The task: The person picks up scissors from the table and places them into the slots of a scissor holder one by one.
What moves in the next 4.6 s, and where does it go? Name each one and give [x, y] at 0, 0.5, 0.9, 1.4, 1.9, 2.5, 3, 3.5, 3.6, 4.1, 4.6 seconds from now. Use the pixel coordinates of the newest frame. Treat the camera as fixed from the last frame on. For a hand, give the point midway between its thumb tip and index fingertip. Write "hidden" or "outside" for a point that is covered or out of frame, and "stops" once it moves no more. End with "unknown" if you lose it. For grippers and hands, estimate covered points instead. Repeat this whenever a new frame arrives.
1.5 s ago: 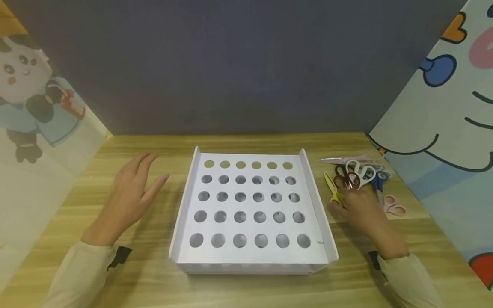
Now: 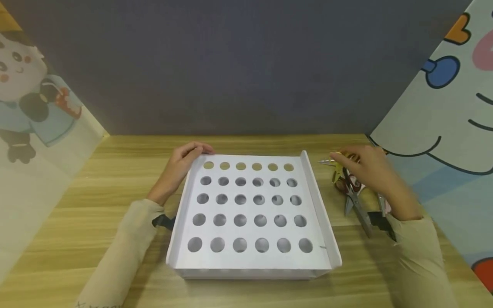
yellow-handled scissors: [339, 166] [343, 155] [342, 151] [335, 151] [328, 146] [327, 145] [312, 148] [300, 154] [298, 154] [290, 161] [288, 164]
right hand: [336, 158] [349, 148] [349, 146] [339, 144] [333, 136] [338, 135] [318, 139] [304, 146] [302, 147] [291, 159] [289, 162]

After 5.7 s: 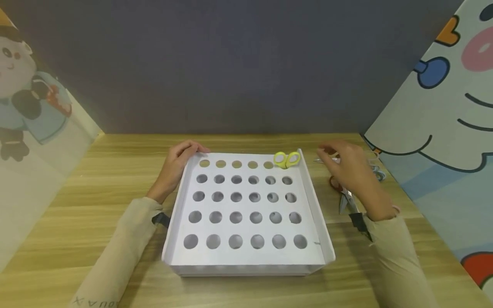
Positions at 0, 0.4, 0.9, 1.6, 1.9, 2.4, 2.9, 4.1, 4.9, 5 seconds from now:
dark red-handled scissors: [340, 187] [340, 187] [340, 187] [341, 186] [339, 185] [340, 180] [340, 178] [338, 172] [333, 147] [333, 145]
right hand: [322, 148] [335, 149] [341, 165] [341, 181] [343, 180] [340, 171] [340, 166] [341, 160] [351, 138] [353, 134]

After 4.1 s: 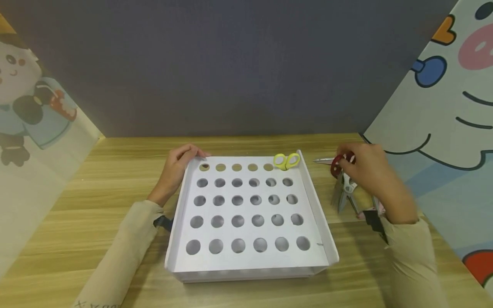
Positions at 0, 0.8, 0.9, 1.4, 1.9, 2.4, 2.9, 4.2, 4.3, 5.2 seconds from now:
dark red-handled scissors: [339, 171] [334, 145] [335, 143] [339, 131] [312, 144] [282, 142] [263, 148] [252, 160] [250, 161] [251, 157]
right hand: [341, 160] [350, 137] [353, 134] [362, 122] [330, 135] [298, 130] [269, 139] [251, 152] stops

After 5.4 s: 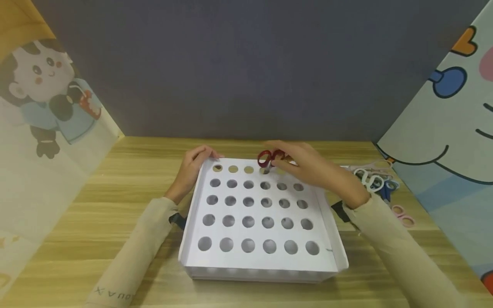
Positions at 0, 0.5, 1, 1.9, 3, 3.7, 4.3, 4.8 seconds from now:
white-handled scissors: [368, 182] [368, 182] [368, 182] [368, 182] [357, 192] [358, 193] [362, 197] [359, 198]
right hand: [271, 154] [317, 150] [335, 152] [349, 160] [364, 173] [365, 173] [363, 175] [362, 171]

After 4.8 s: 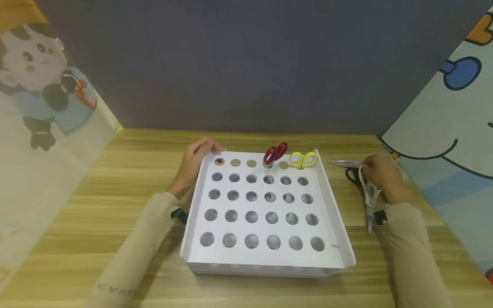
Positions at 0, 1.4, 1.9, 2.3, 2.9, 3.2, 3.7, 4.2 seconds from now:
white-handled scissors: [370, 195] [350, 165] [344, 156] [339, 156] [348, 149] [351, 146] [355, 141] [361, 132]
right hand: [368, 165] [368, 139] [361, 139] [354, 141] [365, 127] [376, 120] [390, 111] [404, 99]

